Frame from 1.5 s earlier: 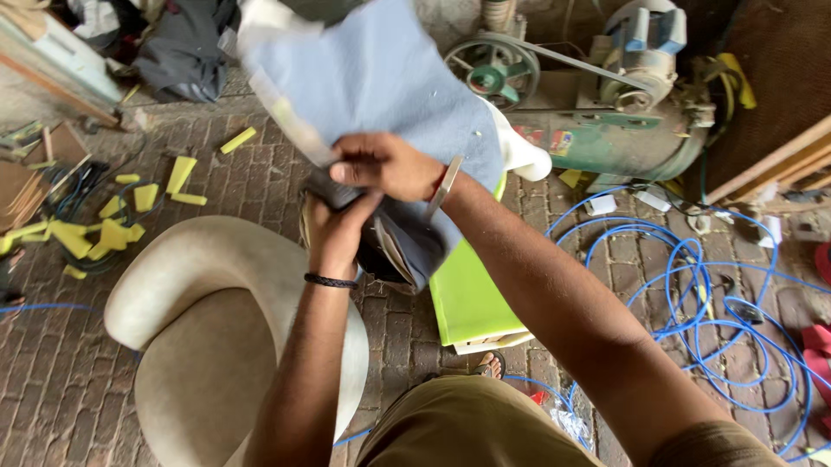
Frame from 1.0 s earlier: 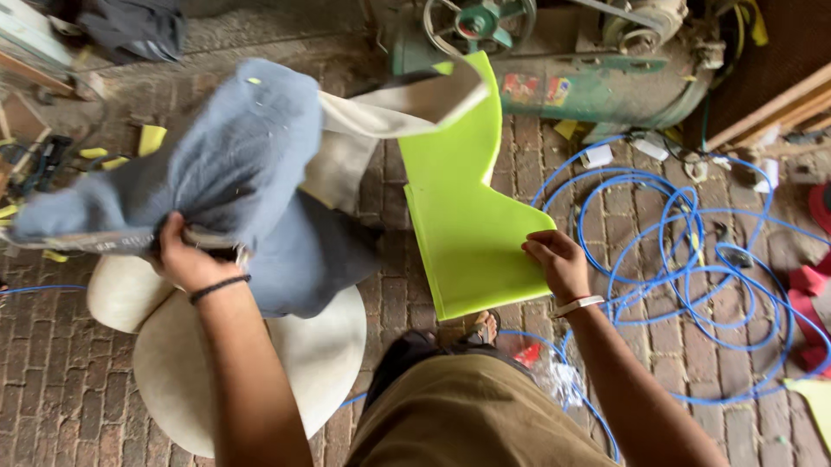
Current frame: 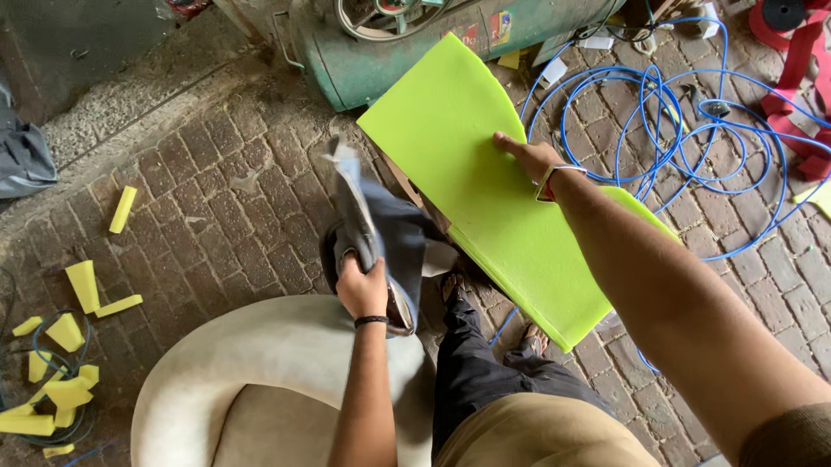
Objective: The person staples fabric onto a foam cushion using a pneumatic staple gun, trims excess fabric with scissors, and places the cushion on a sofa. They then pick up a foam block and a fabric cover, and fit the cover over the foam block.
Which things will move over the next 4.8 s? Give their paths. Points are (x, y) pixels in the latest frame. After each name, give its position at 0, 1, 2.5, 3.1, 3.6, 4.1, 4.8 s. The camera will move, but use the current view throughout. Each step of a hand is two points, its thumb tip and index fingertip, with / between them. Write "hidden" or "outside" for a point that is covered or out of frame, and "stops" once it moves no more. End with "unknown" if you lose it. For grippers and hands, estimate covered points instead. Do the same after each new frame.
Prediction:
grey and cream fabric cover: (377, 240) (664, 291) outside outside outside outside outside
green foam-padded wooden block: (493, 201) (753, 366) outside outside outside outside outside
left hand: (381, 257)/(360, 252) (634, 323)/(664, 324) outside outside outside outside outside
right hand: (500, 138)/(513, 163) outside/(798, 382) outside outside outside outside outside

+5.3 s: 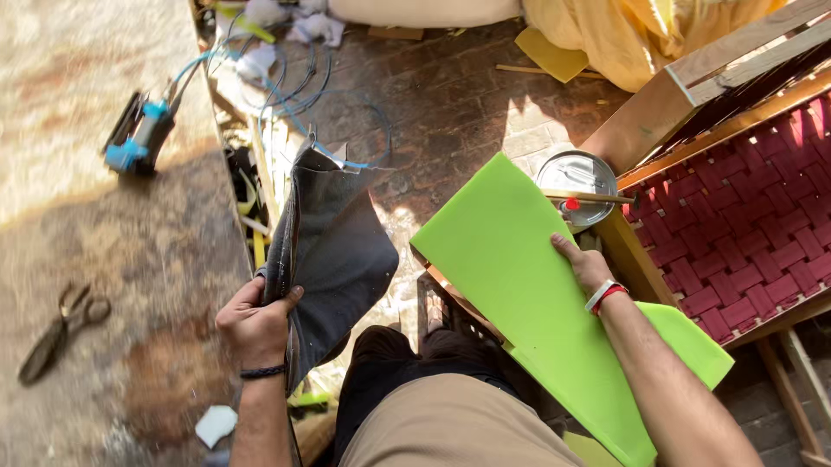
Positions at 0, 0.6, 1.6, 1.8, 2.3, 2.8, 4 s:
grey and cream fabric cover: (331, 259) (366, 115) (527, 314) (527, 312) (510, 317) (516, 315) (518, 312)
green foam-padded wooden block: (552, 305) (504, 259) (442, 206) stops
left hand: (296, 289)/(273, 276) (319, 108)/(319, 91) (400, 295)/(413, 307) (391, 303)/(406, 311) (440, 192)/(436, 195) (435, 267)/(487, 275) (451, 264)/(498, 261)
right hand: (557, 239)/(555, 266) (510, 230)/(529, 260) (479, 432)/(485, 432) (489, 359)/(498, 364) (478, 293)/(500, 309) (478, 298)/(502, 316) outside

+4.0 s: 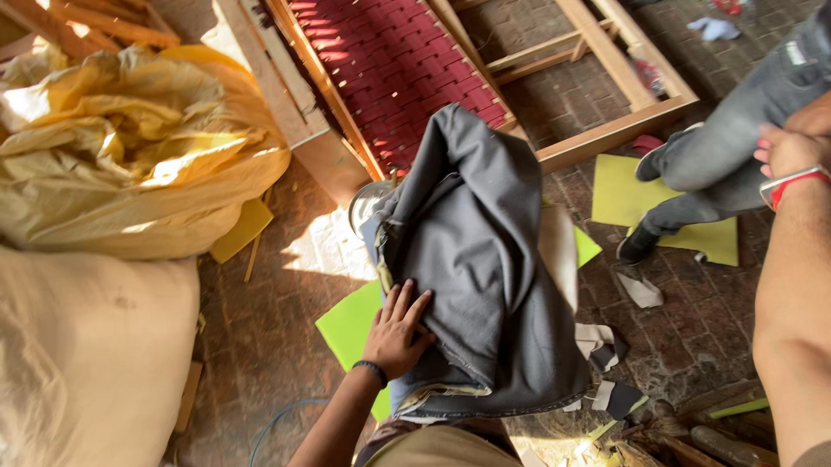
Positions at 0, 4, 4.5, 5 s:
grey and cream fabric cover: (474, 272) hidden (483, 315) (474, 306)
metal can with lid: (369, 208) (271, 250) (262, 267) (262, 267)
left hand: (432, 337)/(427, 291) (282, 279)/(288, 276) (337, 317)/(346, 313) (388, 298)/(384, 258)

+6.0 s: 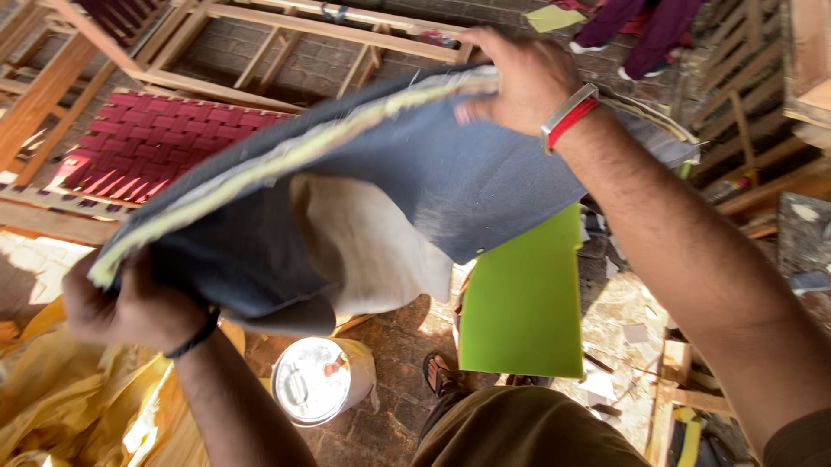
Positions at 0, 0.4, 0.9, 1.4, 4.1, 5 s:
grey and cream fabric cover: (377, 195) (338, 242) (304, 182) (267, 195) (362, 197) (327, 230)
left hand: (145, 254)/(119, 251) (132, 339)/(108, 342) (207, 262)/(161, 272) (343, 283)/(315, 250) (380, 246)/(374, 243) (283, 261)/(258, 252)
right hand: (476, 115)/(475, 67) (417, 109)/(425, 94) outside/(319, 3) (313, 39)/(304, 44) unknown

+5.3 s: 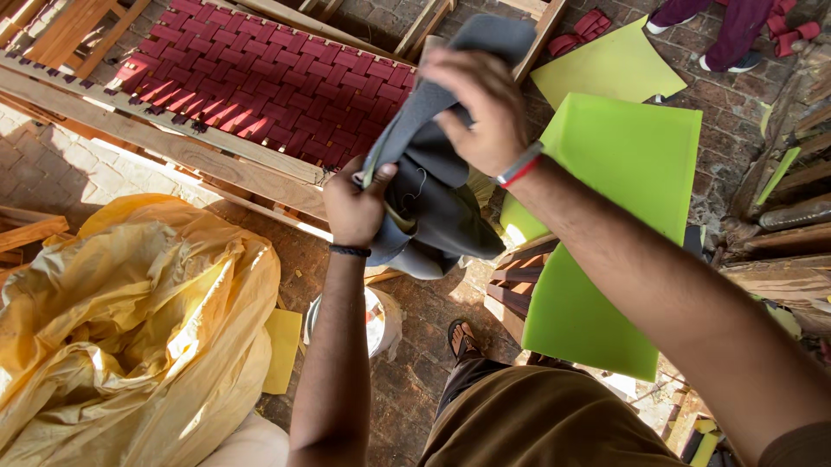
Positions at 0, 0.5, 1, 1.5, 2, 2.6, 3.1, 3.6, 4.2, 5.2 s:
grey and cream fabric cover: (428, 175) (390, 162) (399, 133) (463, 138) (472, 203) (501, 194) (484, 207) (489, 210) (500, 209) (534, 30)
left hand: (395, 162)/(381, 164) (313, 169)/(321, 158) (400, 283)/(370, 282) (424, 203)/(411, 202) (518, 224)/(516, 206) (529, 300)/(501, 257) (427, 201)/(396, 193) (397, 169)/(393, 186) (417, 132)/(408, 157) (615, 106)/(535, 46)
right hand: (440, 118)/(435, 87) (458, 210)/(461, 200) outside outside (468, 182)/(455, 176) (477, 125)/(457, 117) (453, 156)/(430, 151) (473, 166)/(447, 164) (512, 169)/(485, 169) outside

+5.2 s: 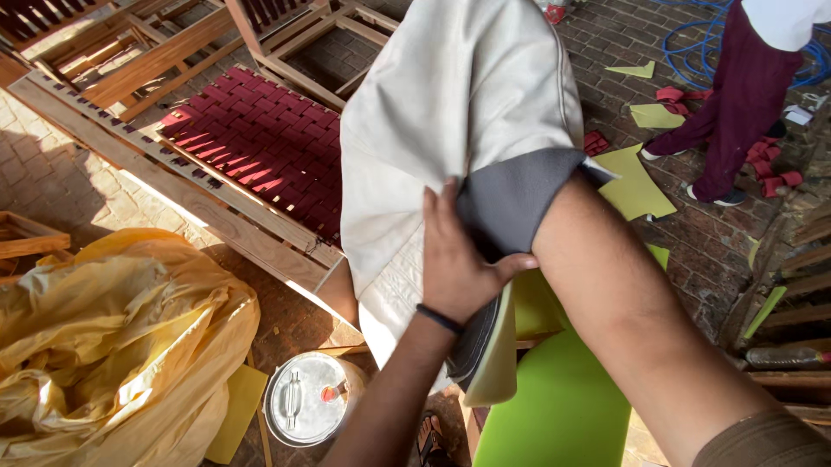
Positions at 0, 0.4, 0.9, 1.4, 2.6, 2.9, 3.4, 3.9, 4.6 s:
grey and cream fabric cover: (448, 169) (594, 135) (603, 202) (624, 232) (544, 265) (505, 239) (575, 276) (563, 299) (565, 302)
left hand: (524, 254)/(442, 185) (516, 190)/(506, 170) (490, 228)/(494, 218) (512, 219)/(516, 206) (495, 266)/(494, 255) (476, 200)/(483, 189) (502, 295)/(509, 274) (477, 321)/(482, 300) (480, 351)/(486, 330)
right hand: (477, 37)/(446, 26) (699, 36)/(676, 27) (659, 173)/(655, 169) (801, 228)/(763, 208) (647, 308)/(642, 284) (635, 285)/(630, 261) (655, 351)/(656, 339) (626, 390)/(627, 380) (588, 390)/(601, 348)

